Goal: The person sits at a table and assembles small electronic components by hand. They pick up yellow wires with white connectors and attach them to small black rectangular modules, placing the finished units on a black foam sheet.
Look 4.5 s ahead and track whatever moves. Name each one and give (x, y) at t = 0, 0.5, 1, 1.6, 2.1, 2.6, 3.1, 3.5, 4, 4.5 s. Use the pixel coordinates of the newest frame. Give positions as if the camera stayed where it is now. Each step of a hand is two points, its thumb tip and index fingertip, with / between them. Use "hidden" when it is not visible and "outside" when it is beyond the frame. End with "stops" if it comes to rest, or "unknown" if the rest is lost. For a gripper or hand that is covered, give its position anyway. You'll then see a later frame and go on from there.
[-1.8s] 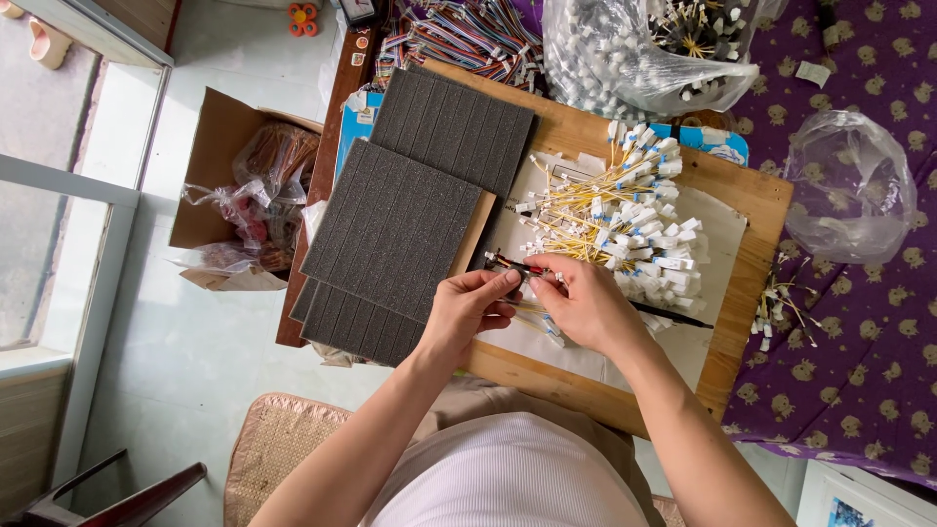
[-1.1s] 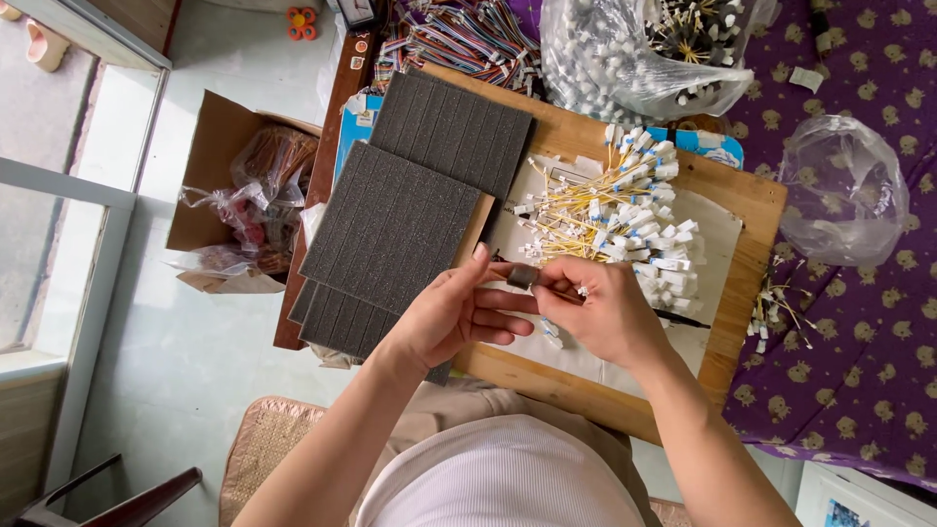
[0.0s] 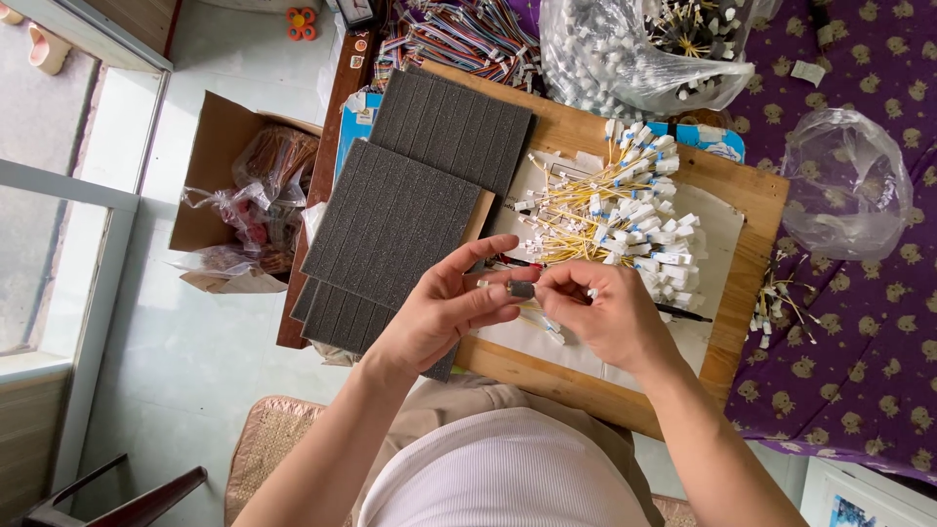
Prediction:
dark foam sheet with exposed brown backing: (398, 230) (398, 230) (398, 230) (398, 230) (401, 235) (368, 182) (462, 185) stops
small dark foam strip: (520, 288) (523, 294) (510, 305) (497, 305) hidden hidden hidden hidden hidden hidden
left hand: (504, 291)/(513, 241) (517, 297)/(513, 245) (512, 287)/(498, 251) (501, 316)/(502, 300) (448, 205)/(468, 179) (377, 111)/(375, 87) (392, 184)/(380, 155) (543, 275)/(552, 264) (434, 212)/(430, 207) (393, 188)/(368, 177)
right hand: (538, 294)/(534, 299) (534, 299)/(535, 302) (523, 312)/(523, 315) (629, 226)/(607, 209) (597, 291)/(568, 233) (593, 281)/(585, 223) (572, 269)/(550, 237) (527, 282)/(508, 276) (533, 270)/(526, 261) (533, 272)/(528, 259)

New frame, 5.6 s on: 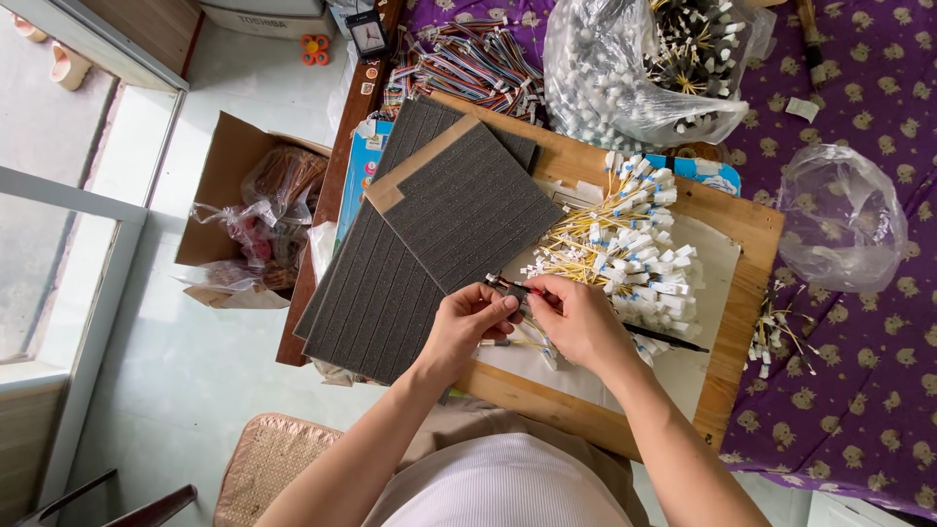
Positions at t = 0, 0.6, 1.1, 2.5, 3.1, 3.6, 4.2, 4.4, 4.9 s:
yellow wire with white connectors: (533, 291) (531, 291) (531, 307) (533, 317) (532, 329) hidden hidden hidden hidden
small dark foam strip: (514, 294) (516, 295) (517, 306) (518, 315) hidden hidden hidden hidden hidden
left hand: (519, 298)/(509, 309) (514, 288)/(498, 305) (519, 312)/(529, 299) (523, 327)/(526, 271) (539, 337)/(529, 314) (495, 270)/(491, 276) (413, 219)/(395, 200) (415, 219)/(398, 218) (412, 221)/(388, 205)
right hand: (534, 299)/(524, 290) (534, 299)/(529, 291) (532, 311)/(532, 316) (531, 321)/(526, 321) (625, 282)/(582, 223) (518, 295)/(509, 281) (528, 296)/(524, 284) stops

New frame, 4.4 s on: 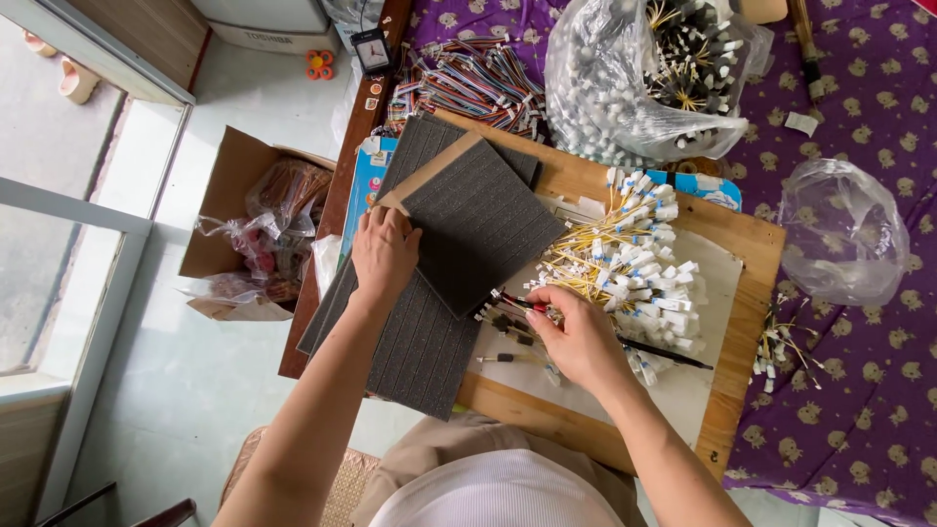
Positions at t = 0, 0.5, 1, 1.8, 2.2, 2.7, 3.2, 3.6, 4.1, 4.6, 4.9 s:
yellow wire with white connectors: (533, 306) (535, 307) (536, 306) (537, 306) (541, 325) (530, 327) (534, 335) (520, 342) hidden hidden hidden
small dark foam strip: hidden (401, 231) (511, 316) (520, 313) (523, 326) (514, 322) (522, 334) hidden hidden hidden hidden
left hand: (419, 234)/(402, 234) (416, 237)/(393, 221) (517, 325)/(476, 264) (493, 310)/(486, 301) (509, 300)/(538, 308) (474, 284)/(505, 271) (527, 348)/(524, 279) (499, 347)/(504, 332) (499, 337)/(499, 326) (517, 322)/(519, 316) (523, 322)/(528, 315)
right hand: (534, 317)/(527, 304) (537, 319)/(530, 306) (537, 317)/(529, 303) (537, 310)/(536, 308) (541, 320)/(542, 323) (531, 335)/(528, 336) (539, 338)/(539, 347) (655, 319)/(647, 312) (582, 302)/(582, 282) (572, 296)/(572, 292) (601, 278)/(599, 291)

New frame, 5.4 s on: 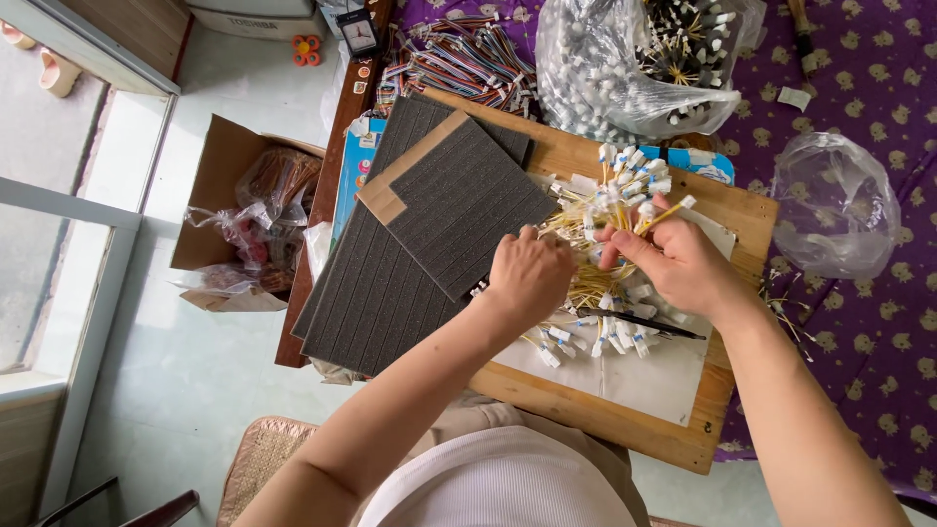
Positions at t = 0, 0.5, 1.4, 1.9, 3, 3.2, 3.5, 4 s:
bunch of yellow wires with white connectors: (627, 242) (720, 216) (756, 208) (639, 220) (604, 294) (570, 295) (569, 292) (567, 289)
left hand: (561, 271)/(555, 266) (576, 272)/(550, 258) (604, 230)/(630, 239) (541, 226)/(582, 240) (517, 278)/(518, 275) (480, 270)/(482, 273) (480, 263)/(484, 269) (412, 227)/(391, 205)
right hand: (606, 234)/(602, 269) (752, 195)/(739, 188) (847, 166)/(817, 164) (617, 201)/(599, 191) (585, 281)/(563, 269) (529, 297)/(518, 287) (524, 280)/(521, 272) (526, 285)/(527, 279)

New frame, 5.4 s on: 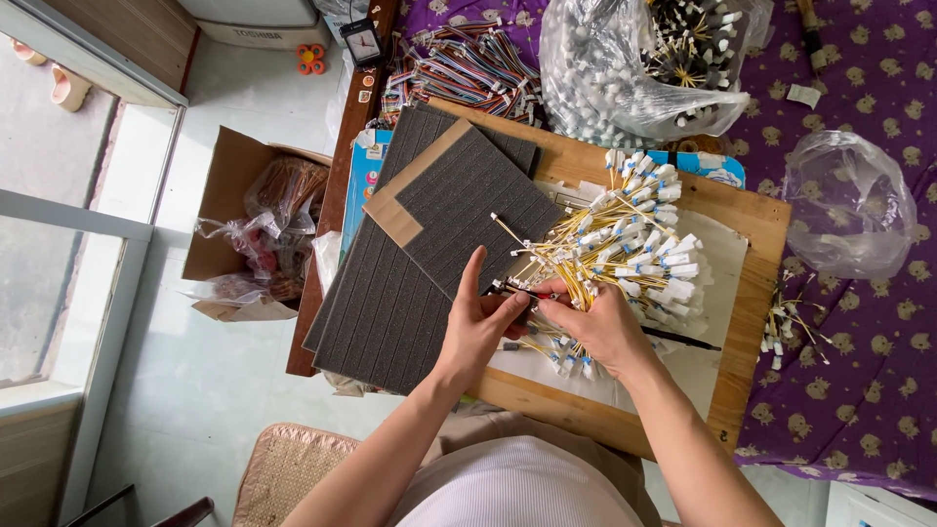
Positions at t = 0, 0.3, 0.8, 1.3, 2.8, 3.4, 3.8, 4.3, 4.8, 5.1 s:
bunch of yellow wires with white connectors: (583, 303) (588, 302) (596, 306) (606, 308) (606, 312) (608, 331) (593, 327) (580, 310) stops
yellow wire with white connectors: (533, 293) (538, 295) (546, 298) (544, 296) (549, 306) (538, 344) stops
small dark foam strip: (521, 303) (529, 302) (533, 295) (537, 295) (542, 305) (532, 347) stops
left hand: (526, 297)/(481, 252) (514, 297)/(474, 261) (503, 267)/(543, 289) (529, 305)/(532, 271) (544, 310)/(539, 251) (535, 311)/(544, 293) (540, 281)/(535, 289) (498, 276)/(496, 289) (418, 243)/(399, 230) (427, 259)/(415, 248)
right hand: (541, 304)/(534, 284) (542, 301)/(541, 291) (547, 304)/(549, 300) (551, 300)/(553, 293) (547, 307)/(551, 312) (564, 295)/(545, 297) (548, 305)/(539, 306) (547, 304)/(541, 294) stops

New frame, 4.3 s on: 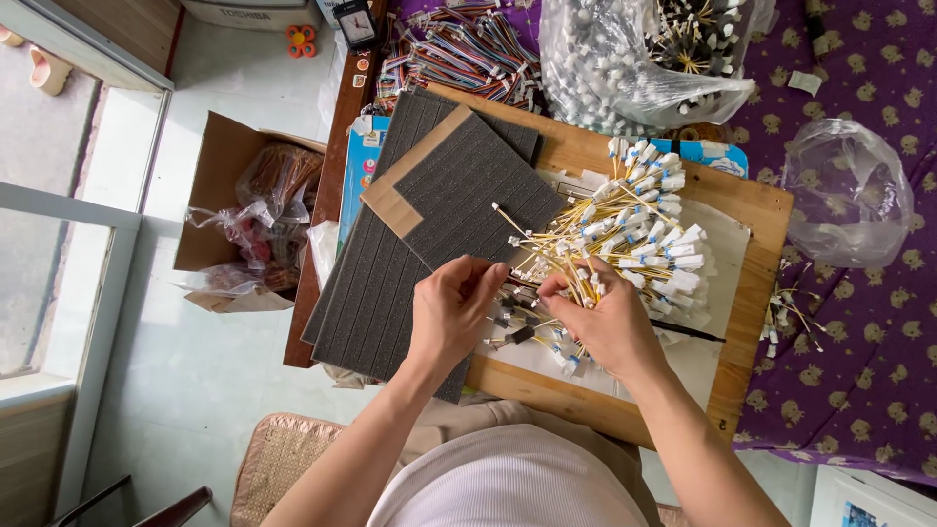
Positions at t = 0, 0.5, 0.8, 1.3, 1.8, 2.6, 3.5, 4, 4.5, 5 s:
bunch of yellow wires with white connectors: (586, 305) (583, 305) (584, 306) (586, 301) (585, 300) (589, 293) (613, 307) (617, 310) (619, 314) (599, 325)
yellow wire with white connectors: (527, 285) (532, 288) (532, 290) (535, 288) (536, 289) (540, 287) (552, 301) (550, 300) (557, 305) (544, 305)
small dark foam strip: hidden hidden hidden (509, 296) (527, 293) (530, 290) (540, 298) (536, 296) (545, 303) (532, 316)
left hand: (502, 270)/(499, 283) (417, 235)/(397, 222) (426, 251)/(414, 240) (508, 306)/(479, 248) (526, 298)/(487, 245) (529, 292)/(510, 277) (554, 316)/(551, 269) (509, 277)/(534, 291) (548, 325)/(538, 255) (534, 306)/(540, 289)
right hand: (551, 299)/(545, 289) (548, 299)/(549, 287) (550, 302)/(548, 292) (548, 304)/(545, 283) (553, 305)/(546, 283) (553, 292)/(552, 288) (556, 303)/(557, 303) (563, 309)/(564, 307) (566, 315)/(568, 316) (556, 330)/(558, 333)

